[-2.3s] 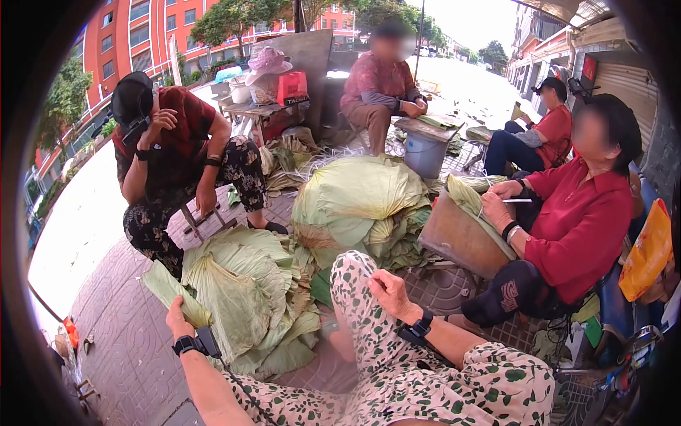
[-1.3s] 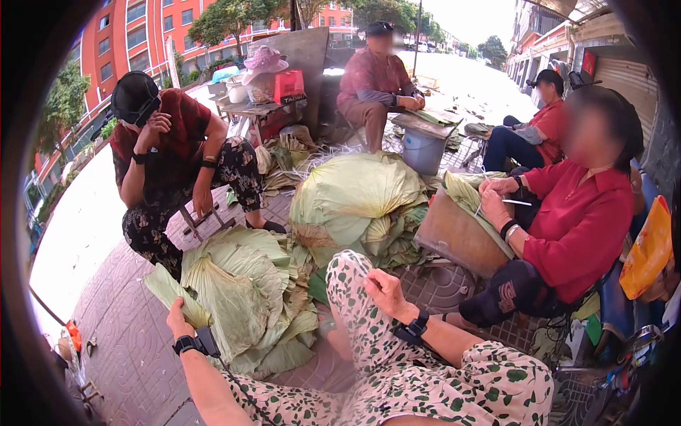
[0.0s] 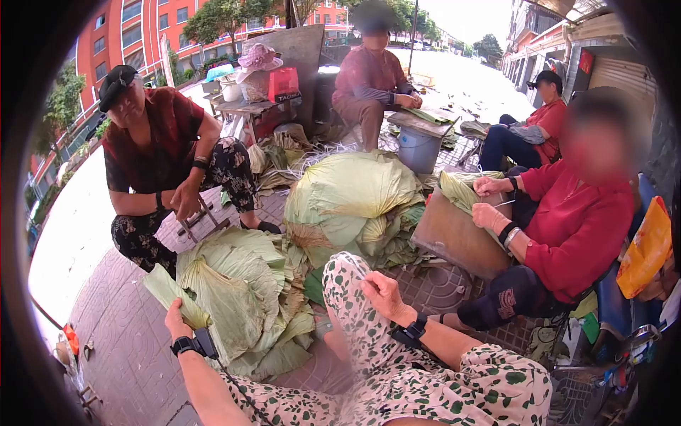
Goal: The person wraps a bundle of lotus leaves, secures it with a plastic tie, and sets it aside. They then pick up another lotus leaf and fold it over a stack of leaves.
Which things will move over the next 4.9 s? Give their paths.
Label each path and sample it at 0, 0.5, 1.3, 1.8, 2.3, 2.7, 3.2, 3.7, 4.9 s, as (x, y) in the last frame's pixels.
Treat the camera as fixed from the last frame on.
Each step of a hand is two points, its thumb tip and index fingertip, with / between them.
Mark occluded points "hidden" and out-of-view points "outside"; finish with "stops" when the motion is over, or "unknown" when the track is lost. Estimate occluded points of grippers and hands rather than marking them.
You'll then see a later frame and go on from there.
folded pale green lotus leaf bundle: (176, 296) (177, 294) (180, 286) (192, 274) (192, 271) (200, 255) (203, 255) (197, 261) (214, 249)
white plastic tie: (350, 268) (351, 269) (364, 271) (369, 268) (358, 281) (365, 281) stops
left hand: (178, 298)/(178, 298) (178, 296)/(179, 297) (183, 289)/(185, 290) (196, 278)/(197, 277) (196, 273)/(197, 274) (204, 257)/(206, 257) (205, 258)/(207, 258) (201, 263)/(204, 263) (216, 252)/(218, 253)
right hand: (363, 283)/(365, 280) (364, 284)/(366, 281) (376, 287)/(377, 285) (381, 287)/(383, 285) (375, 305)/(376, 302) (381, 307)/(384, 304) (386, 320)/(388, 313) (394, 349)/(395, 348) (392, 334)/(394, 339)

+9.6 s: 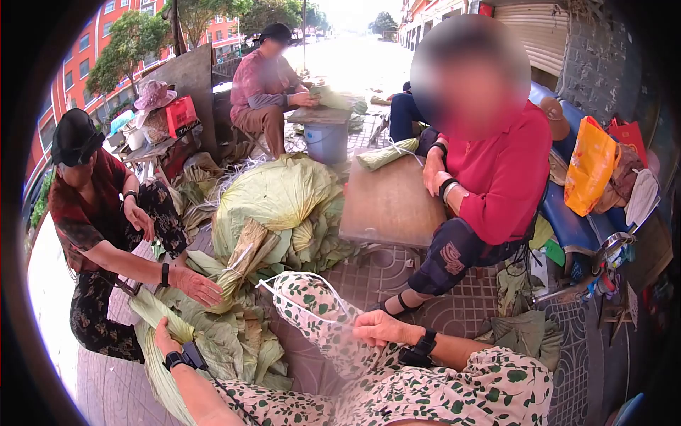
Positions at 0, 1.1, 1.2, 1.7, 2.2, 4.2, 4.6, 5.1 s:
folded pale green lotus leaf bundle: (161, 315) (163, 314) (163, 315) (163, 314) (164, 315) (172, 322) stops

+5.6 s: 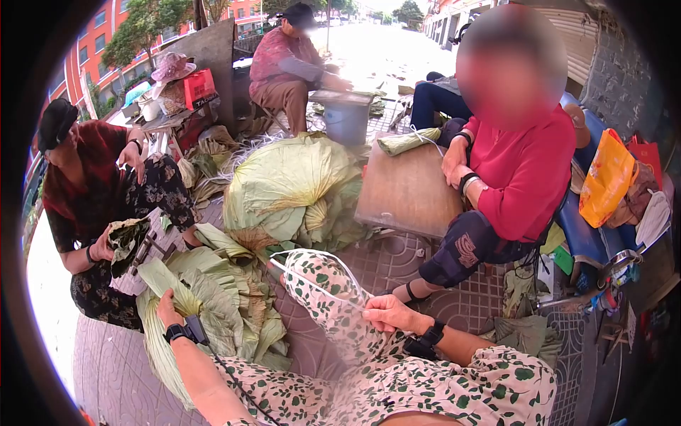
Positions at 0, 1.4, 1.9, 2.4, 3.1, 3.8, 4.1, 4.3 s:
folded pale green lotus leaf bundle: (169, 286) (183, 300) (180, 294) (188, 299) (251, 256) (274, 251) stops
left hand: (169, 289)/(170, 290) (171, 309)/(169, 295) (169, 290)/(169, 288) (178, 312)/(171, 297) (247, 257)/(253, 250) (278, 257)/(278, 255) stops

